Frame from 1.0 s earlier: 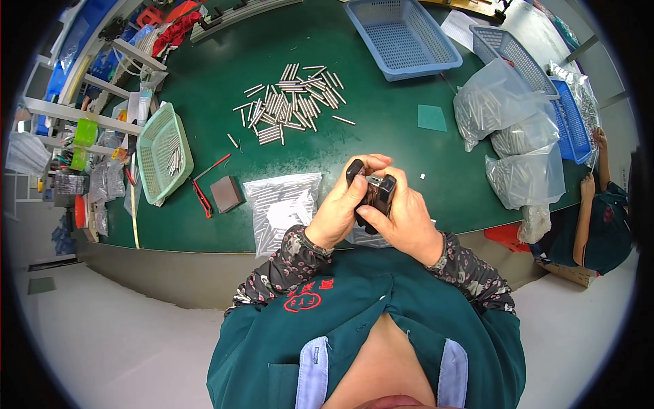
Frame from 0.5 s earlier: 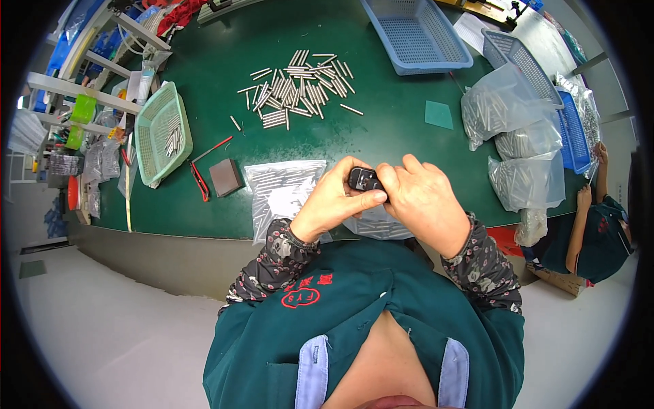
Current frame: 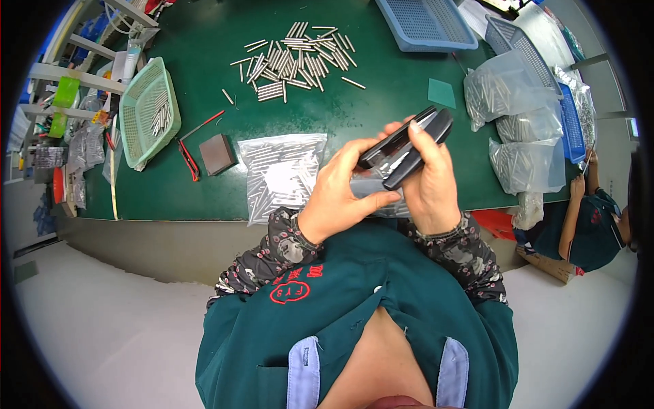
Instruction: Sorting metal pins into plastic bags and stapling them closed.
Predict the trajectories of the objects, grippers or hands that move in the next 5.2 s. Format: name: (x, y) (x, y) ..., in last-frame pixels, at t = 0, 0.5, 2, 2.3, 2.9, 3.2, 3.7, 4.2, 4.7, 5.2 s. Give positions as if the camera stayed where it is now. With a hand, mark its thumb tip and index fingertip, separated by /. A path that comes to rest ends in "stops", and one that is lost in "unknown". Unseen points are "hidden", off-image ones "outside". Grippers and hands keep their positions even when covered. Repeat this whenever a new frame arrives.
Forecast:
black stapler: (406, 147) (388, 158) (386, 172) (397, 188) (364, 182) (368, 178) (371, 176) (371, 178) (374, 182) (355, 170)
left hand: (390, 192)/(373, 139) (351, 190)/(344, 186) (357, 204)/(375, 185) (356, 218)/(361, 197) (309, 102)/(330, 86) (315, 100)/(339, 79) (327, 108)/(355, 82) (336, 120)/(363, 87) (351, 134)/(372, 94) (309, 102)/(328, 70)
right hand: (419, 128)/(407, 120) (376, 142)/(388, 142) (406, 135)/(383, 143) (398, 157)/(382, 170) (377, 213)/(347, 195) (384, 188)/(363, 196) (374, 178)/(370, 197) (377, 175)/(368, 198) (373, 176)/(360, 187) (365, 196)/(356, 175)

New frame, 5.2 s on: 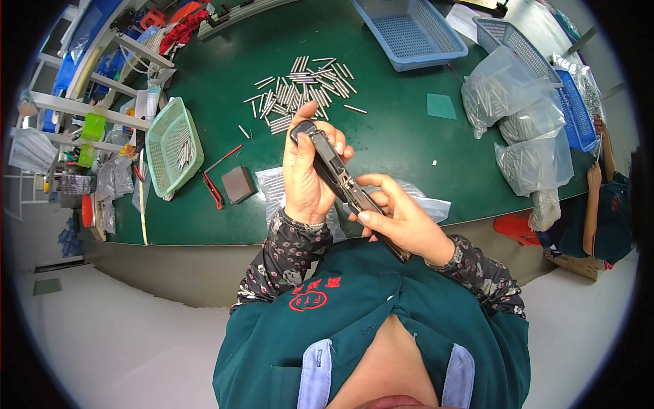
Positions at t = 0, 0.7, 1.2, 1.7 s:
left hand: (298, 137)/(313, 106) (314, 135)/(325, 114) (292, 137)/(300, 112) (307, 143)/(320, 115)
right hand: (361, 213)/(355, 195) (366, 209)/(374, 199) (388, 228)/(390, 191) (387, 232)/(392, 202)

